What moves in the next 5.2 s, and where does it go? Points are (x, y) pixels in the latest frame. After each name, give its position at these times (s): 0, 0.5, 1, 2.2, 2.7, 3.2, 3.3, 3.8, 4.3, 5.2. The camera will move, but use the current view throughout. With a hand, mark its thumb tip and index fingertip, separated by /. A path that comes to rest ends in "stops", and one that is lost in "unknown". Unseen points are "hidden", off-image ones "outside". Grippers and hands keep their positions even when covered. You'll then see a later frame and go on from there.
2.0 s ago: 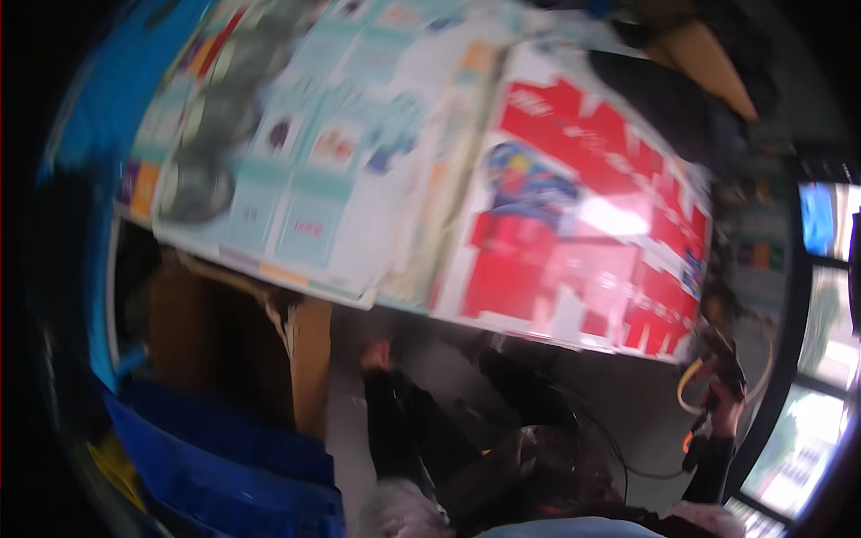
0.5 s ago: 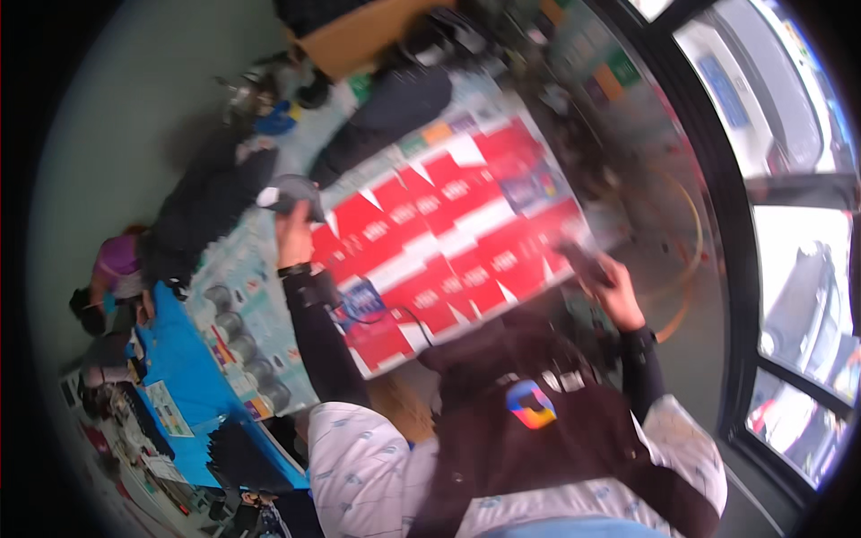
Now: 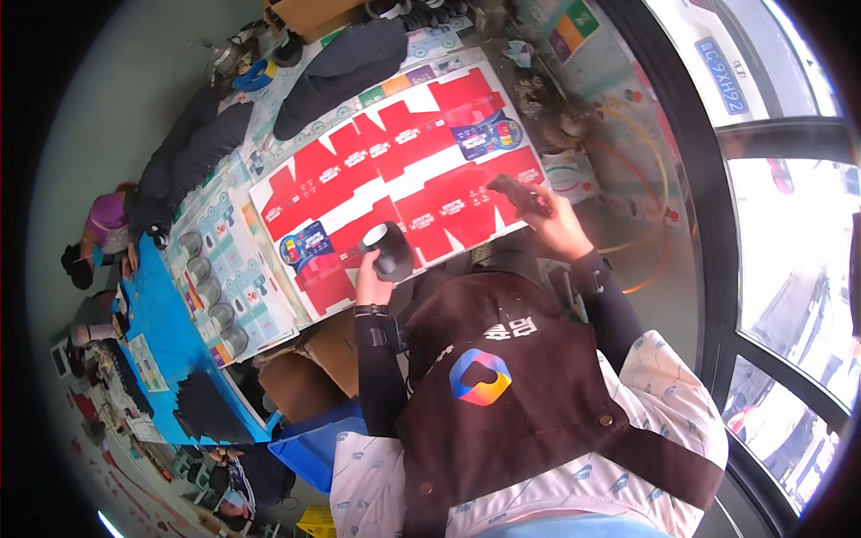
glue spray gun with hoses: (519, 196) (475, 179) (421, 153) (405, 153) (410, 148) (409, 158) (406, 173) (414, 150) (408, 167) (381, 154)
dark curved shoe piece with white patch: (389, 250) (371, 184) (373, 161) (372, 156) (374, 155) (371, 156) (373, 157) (375, 155) (371, 157) (366, 160)
left hand: (372, 250)/(380, 243) (367, 187)/(363, 193) (377, 169)/(370, 170) (371, 167)/(373, 171) (379, 161)/(377, 168) (366, 163)/(369, 170) (369, 163)/(370, 170) (380, 162)/(373, 167) (369, 167)/(366, 172) (339, 184)/(342, 184)
right hand: (521, 211)/(519, 199) (484, 196)/(480, 180) (426, 169)/(431, 162) (408, 157)/(411, 152) (416, 157)/(419, 152) (414, 168)/(415, 164) (413, 176)/(415, 174) (422, 158)/(423, 158) (411, 182)/(412, 180) (390, 161)/(395, 164)

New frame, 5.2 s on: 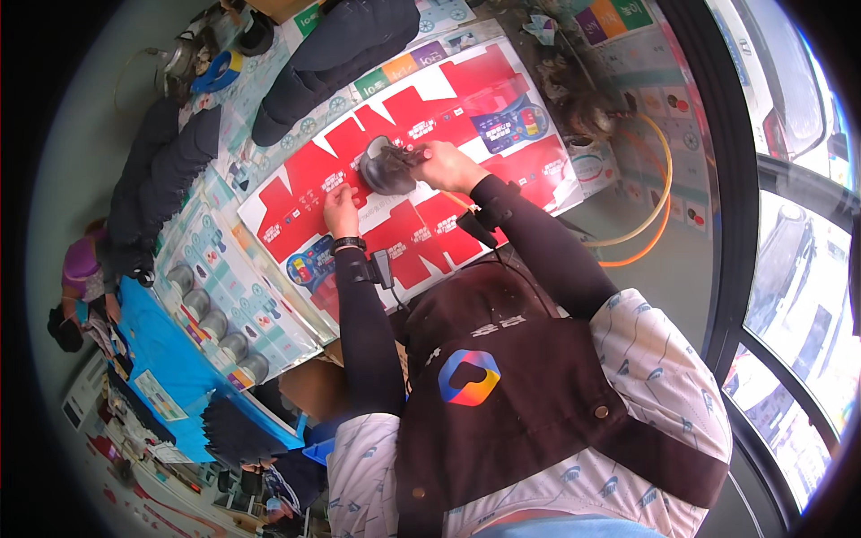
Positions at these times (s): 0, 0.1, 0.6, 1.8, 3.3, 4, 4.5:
glue spray gun with hoses: (402, 157) (409, 149) (402, 155) (404, 173) (473, 158) (457, 190) (466, 215)
dark curved shoe piece with white patch: (385, 167) (385, 167) (385, 167) (388, 164) (354, 195) (196, 270) (199, 248)
left hand: (344, 186)/(347, 183) (340, 188)/(342, 185) (335, 188)/(337, 186) (362, 167)/(357, 172) (345, 196)/(348, 199) (211, 272)/(211, 266) (211, 259)/(215, 254)
right hand: (416, 167)/(418, 166) (417, 163)/(419, 162) (414, 167)/(414, 164) (417, 181)/(424, 176) (474, 177)/(456, 164) (471, 210)/(456, 197) (467, 237)/(455, 211)

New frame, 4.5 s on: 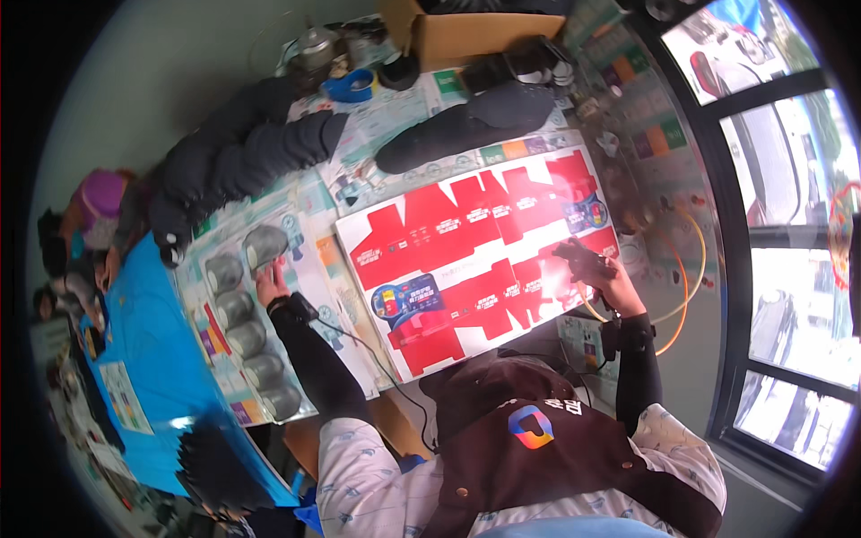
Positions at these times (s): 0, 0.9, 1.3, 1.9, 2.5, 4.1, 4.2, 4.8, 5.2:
glue spray gun with hoses: (585, 262) (607, 282) (588, 255) (569, 258) (550, 250) (555, 257) (556, 255) (557, 269) (560, 266)
dark curved shoe piece with white patch: hidden (445, 140) (517, 264) (531, 252) (525, 255) (532, 255) stops
left hand: (262, 267)/(265, 265) (439, 165)/(425, 147) (478, 264)/(477, 265) (500, 256)/(486, 255) (489, 256)/(481, 257) (491, 255)/(484, 258) (491, 255)/(484, 258) (499, 254)/(486, 255) (505, 253)/(490, 253)
right hand: (584, 280)/(576, 260) (605, 298)/(603, 274) (591, 273)/(587, 258) (577, 270)/(570, 261) (558, 261)/(553, 251) (562, 262)/(555, 252) (562, 263)/(555, 253) (564, 280)/(556, 269) (571, 274)/(563, 267)

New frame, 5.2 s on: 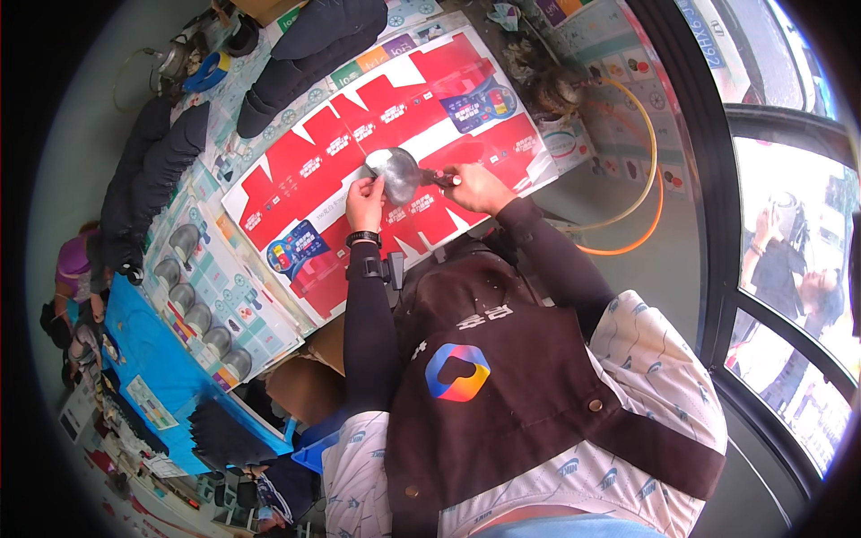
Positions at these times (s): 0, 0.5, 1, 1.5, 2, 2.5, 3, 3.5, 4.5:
glue spray gun with hoses: (436, 179) (438, 187) (440, 170) (409, 162) (396, 169) (393, 170) (393, 179) (397, 179) (424, 179)
dark curved shoe piece with white patch: (393, 175) (394, 173) (394, 173) (388, 177) (381, 179) stops
left hand: (382, 176)/(373, 178) (387, 173)/(376, 178) (387, 174)/(376, 178) (367, 182)/(364, 184) (354, 192)/(355, 192) (328, 206)/(330, 205) (338, 199)/(340, 196) (354, 188)/(354, 191) (362, 191)/(359, 200)
right hand: (449, 187)/(445, 179) (452, 190)/(445, 185) (450, 180)/(446, 171) (415, 176)/(416, 166) (404, 178)/(402, 173) (400, 178)/(399, 176) (398, 189)/(404, 186) (404, 187)/(404, 183) (436, 183)/(429, 176)

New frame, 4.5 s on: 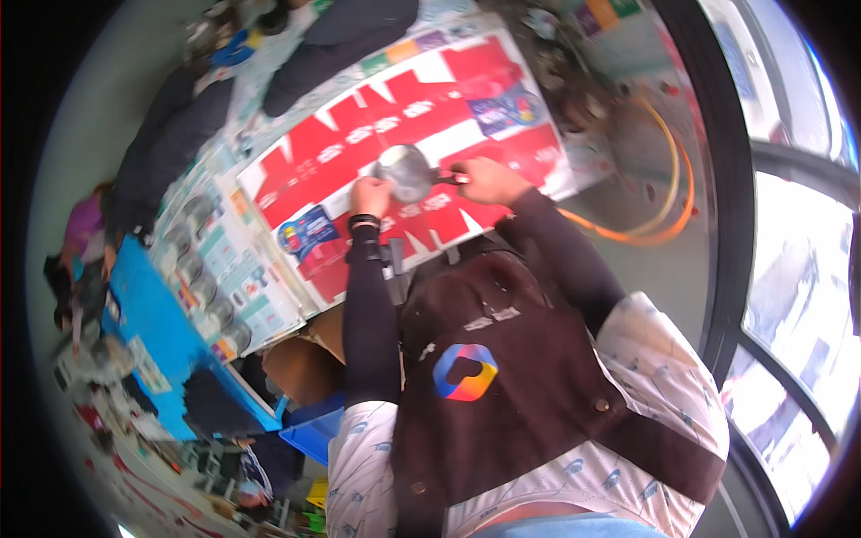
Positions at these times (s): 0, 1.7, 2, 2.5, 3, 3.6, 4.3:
glue spray gun with hoses: (451, 179) (492, 218) (499, 227) (504, 202) (485, 220) (463, 203) (476, 204)
dark curved shoe piece with white patch: (404, 172) hidden hidden (219, 229) stops
dark curved shoe piece with white patch: hidden hidden hidden (380, 224) (431, 200) (436, 201) (440, 202)
left hand: (389, 181)/(384, 189) (376, 38)/outside (370, 32)/outside (375, 217)/(378, 208) (420, 200)/(411, 199) (420, 207)/(413, 204) (432, 205)/(420, 201)
right hand: (462, 185)/(456, 177) (491, 238)/(486, 215) (496, 248)/(502, 228) (514, 221)/(512, 205) (495, 235)/(491, 224) (468, 216)/(467, 203) (483, 213)/(480, 205)

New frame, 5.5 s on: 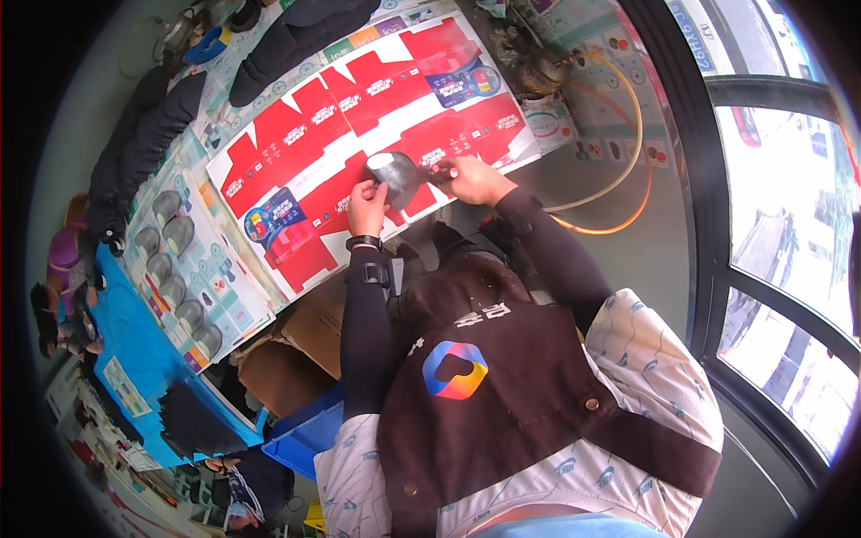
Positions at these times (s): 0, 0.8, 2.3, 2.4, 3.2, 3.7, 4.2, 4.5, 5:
glue spray gun with hoses: (436, 172) (435, 164) (399, 162) (395, 167) (391, 172) (389, 179) (397, 187) (407, 181) (442, 138)
dark curved shoe piece with white patch: (393, 178) (395, 178) (384, 182) (384, 182) (379, 184) (379, 186) (383, 180) (384, 180) (348, 184)
left hand: (383, 184)/(372, 182) (392, 179)/(378, 179) (363, 198)/(360, 196) (362, 199)/(359, 196) (336, 201)/(337, 202) (351, 196)/(350, 197) (359, 196)/(356, 198) (362, 196)/(358, 200) (330, 201)/(331, 206)
right hand: (441, 185)/(435, 177) (446, 174)/(443, 163) (410, 173)/(407, 168) (408, 176)/(405, 172) (404, 185)/(402, 178) (407, 190)/(405, 184) (413, 192)/(408, 188) (418, 189)/(416, 187) (444, 164)/(437, 154)

